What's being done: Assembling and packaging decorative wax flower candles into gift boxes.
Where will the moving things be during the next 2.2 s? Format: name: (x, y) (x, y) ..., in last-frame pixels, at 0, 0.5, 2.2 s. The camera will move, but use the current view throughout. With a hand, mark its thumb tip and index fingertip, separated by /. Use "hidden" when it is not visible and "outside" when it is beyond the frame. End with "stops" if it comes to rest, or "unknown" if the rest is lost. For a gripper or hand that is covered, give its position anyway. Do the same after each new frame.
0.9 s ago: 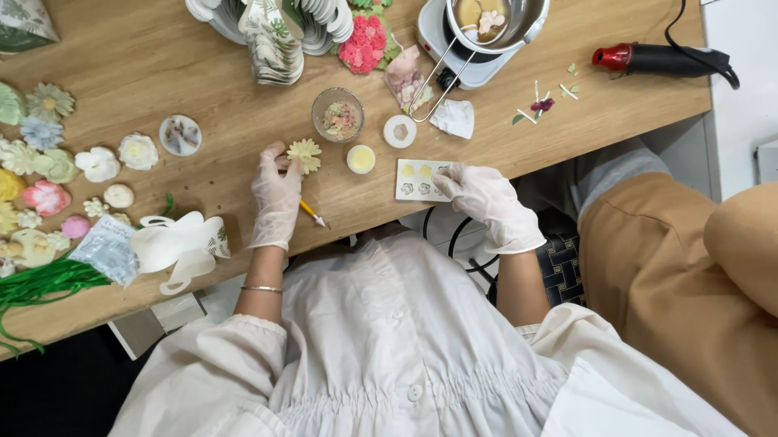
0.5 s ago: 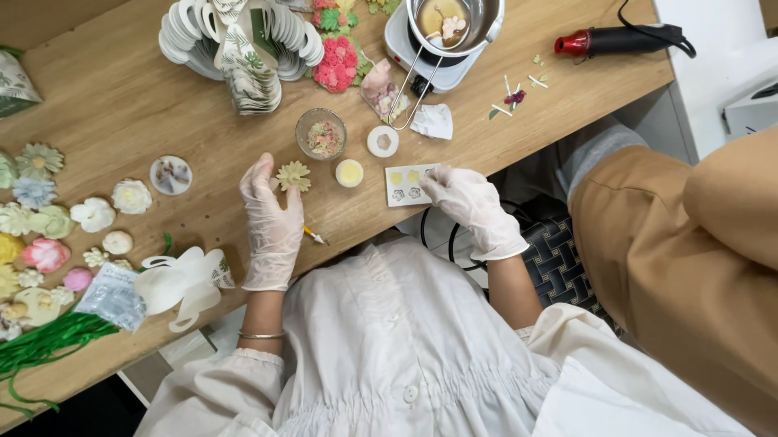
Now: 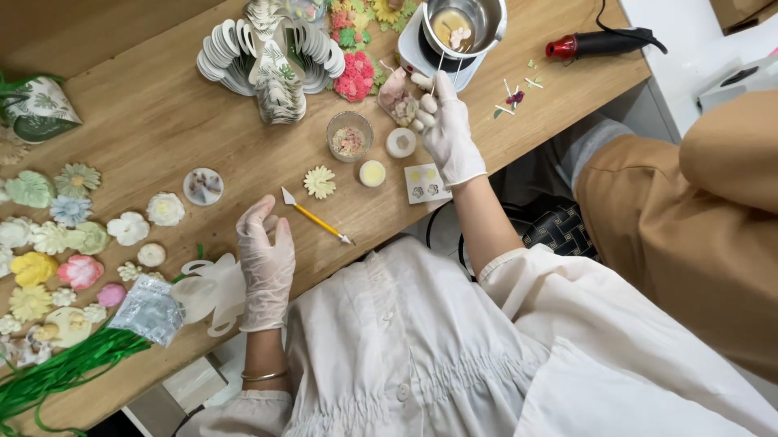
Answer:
steel melting pot with wire handle: (463, 22) (449, 22) (428, 21)
left hand: (286, 222)/(270, 201) (271, 227)/(268, 214) (337, 53)/(330, 18)
right hand: (443, 72)/(418, 80) (454, 80)/(438, 107) (373, 200)/(365, 195)

